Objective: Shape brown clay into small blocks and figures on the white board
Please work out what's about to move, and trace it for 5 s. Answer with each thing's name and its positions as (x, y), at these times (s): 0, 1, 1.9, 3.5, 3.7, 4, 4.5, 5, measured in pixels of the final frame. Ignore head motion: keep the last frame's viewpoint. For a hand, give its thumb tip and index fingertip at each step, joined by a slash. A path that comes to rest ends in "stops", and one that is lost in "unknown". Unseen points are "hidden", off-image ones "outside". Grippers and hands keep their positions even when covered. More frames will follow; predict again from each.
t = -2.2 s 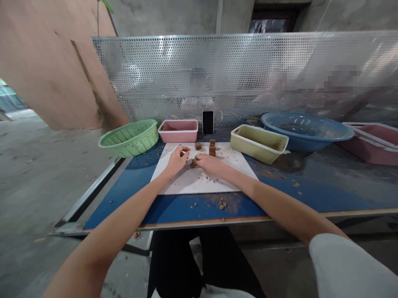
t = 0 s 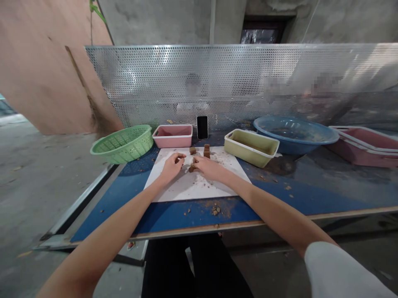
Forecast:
left hand: (184, 158)/(186, 158) (192, 171)/(190, 169) (192, 170)/(191, 167) (193, 176)/(194, 166) (193, 175)/(193, 166) (193, 170)/(193, 160) (196, 174)/(195, 165) (195, 175)/(194, 170)
right hand: (194, 167)/(193, 170) (195, 167)/(195, 166) (196, 171)/(199, 174) (215, 141)/(215, 137) (235, 137)/(244, 145) unknown

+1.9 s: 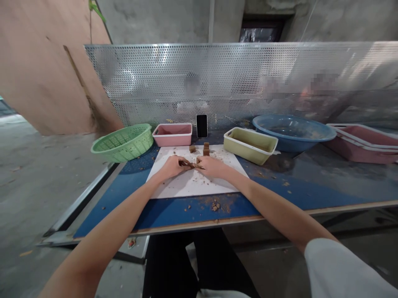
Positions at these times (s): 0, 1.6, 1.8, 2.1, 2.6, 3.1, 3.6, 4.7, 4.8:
right hand: (196, 169)/(199, 171) (215, 138)/(215, 135) (234, 135)/(243, 143) unknown

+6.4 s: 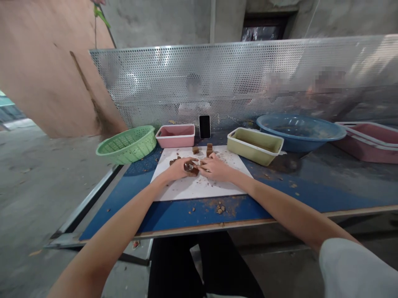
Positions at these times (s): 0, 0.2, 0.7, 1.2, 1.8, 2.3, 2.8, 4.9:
brown clay piece: (193, 170) (192, 170) (191, 169) (193, 171) (193, 170) (194, 170) (193, 171) (190, 160)
left hand: (197, 176)/(199, 163) (197, 177)/(199, 163) (192, 176)/(198, 160) (184, 175)/(197, 160) (191, 177)/(198, 166) (199, 177)/(199, 170) (199, 177)/(199, 173) (197, 164)/(196, 158)
right hand: (199, 170)/(200, 174) (198, 172)/(200, 177) (198, 172)/(196, 171) (197, 178)/(195, 173) (198, 172)/(195, 166) (202, 162)/(202, 162) (203, 165)/(203, 166) unknown

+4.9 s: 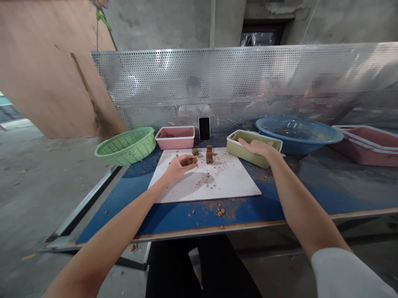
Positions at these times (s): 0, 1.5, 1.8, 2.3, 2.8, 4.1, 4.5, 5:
brown clay piece: (190, 161) (190, 163) (190, 162) (194, 162) (195, 168) (198, 165) stops

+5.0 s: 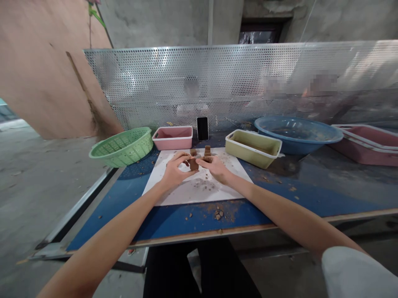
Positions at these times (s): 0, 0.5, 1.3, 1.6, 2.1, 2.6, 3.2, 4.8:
right hand: (196, 160)/(195, 164) (195, 161)/(196, 166) (196, 162)/(198, 169) (193, 167)/(201, 172) (193, 166)/(193, 170) (194, 164)/(198, 172) (194, 167)/(198, 170) (238, 140)/(249, 146)

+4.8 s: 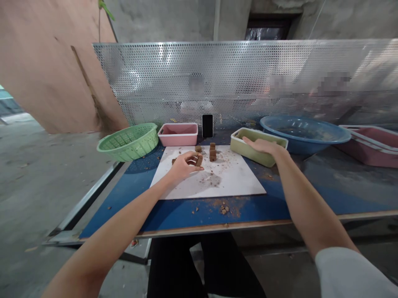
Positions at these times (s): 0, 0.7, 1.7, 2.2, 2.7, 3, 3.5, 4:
right hand: (244, 137)/(254, 144) (211, 155)/(202, 149) (206, 164)/(194, 158) (208, 163)/(197, 157) (208, 164)/(197, 160) (205, 157)/(206, 162) stops

